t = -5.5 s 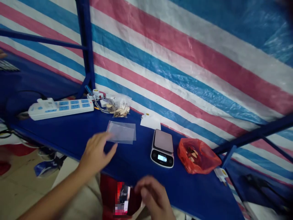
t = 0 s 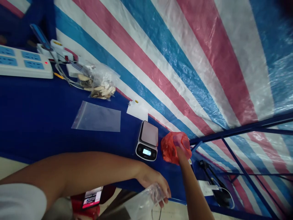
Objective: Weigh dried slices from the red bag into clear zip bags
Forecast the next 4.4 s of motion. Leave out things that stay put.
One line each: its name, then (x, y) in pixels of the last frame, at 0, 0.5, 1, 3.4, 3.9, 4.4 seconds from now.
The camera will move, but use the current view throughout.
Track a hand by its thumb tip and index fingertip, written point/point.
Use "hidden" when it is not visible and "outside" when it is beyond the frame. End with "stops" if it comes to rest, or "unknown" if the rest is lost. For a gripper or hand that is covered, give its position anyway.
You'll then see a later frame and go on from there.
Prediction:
clear zip bag: (143, 204) (145, 203) outside (54, 184) (72, 187) (162, 143)
handful of dried slices: hidden (180, 148) (165, 207) (68, 175) (81, 180) hidden
left hand: (166, 199)/(168, 198) (168, 192)/(170, 188) outside (56, 164)/(76, 136) (83, 177)/(98, 144) (168, 156)/(180, 141)

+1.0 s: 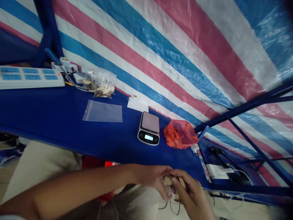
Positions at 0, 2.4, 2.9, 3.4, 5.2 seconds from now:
clear zip bag: (153, 200) (72, 150) (83, 149) (149, 119) (155, 123)
handful of dried slices: (168, 181) (84, 151) (92, 153) hidden (154, 116)
left hand: (169, 211)/(176, 186) (70, 130)/(82, 116) (86, 134)/(97, 119) (153, 125)/(164, 113) (145, 116)/(148, 118)

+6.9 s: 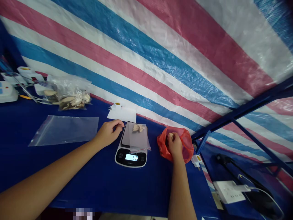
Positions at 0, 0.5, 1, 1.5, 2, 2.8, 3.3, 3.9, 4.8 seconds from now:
clear zip bag: (139, 137) (139, 137) (139, 137) (138, 137) (138, 131) (137, 129) (137, 133) stops
handful of dried slices: (171, 135) (174, 138) (170, 140) (147, 156) (144, 146) (140, 140) (137, 136) stops
left hand: (121, 126)/(123, 128) (122, 127)/(124, 129) (122, 126)/(125, 129) (133, 155)/(129, 147) (135, 143)/(134, 143) (137, 141)/(138, 142) (125, 128)/(126, 130) (120, 121)/(119, 126) (118, 117)/(118, 123)
right hand: (169, 134)/(169, 135) (176, 134)/(175, 136) (173, 139)/(172, 137) (147, 164)/(149, 157) (145, 150)/(143, 145) (142, 143)/(139, 142) (170, 141)/(167, 140) (164, 144)/(163, 142) (174, 140)/(174, 139)

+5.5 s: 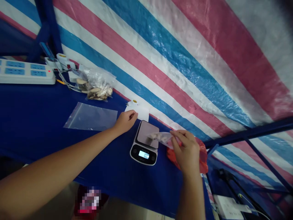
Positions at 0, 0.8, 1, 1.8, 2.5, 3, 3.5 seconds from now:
clear zip bag: (163, 138) (151, 135) (151, 135) (151, 135) (146, 120) (114, 95) (113, 98)
handful of dried slices: (153, 136) (149, 127) (149, 127) (149, 127) (144, 124) (115, 101) (114, 101)
handful of dried slices: (162, 138) (150, 136) (150, 136) (150, 136) hidden hidden hidden
left hand: (138, 114)/(134, 120) (137, 114)/(134, 120) (137, 114)/(135, 119) (139, 117)/(129, 122) (143, 111)/(145, 112) (115, 80)/(115, 76) (120, 90)/(122, 85)
right hand: (174, 136)/(170, 132) (167, 156)/(165, 155) (175, 142)/(172, 141) unknown

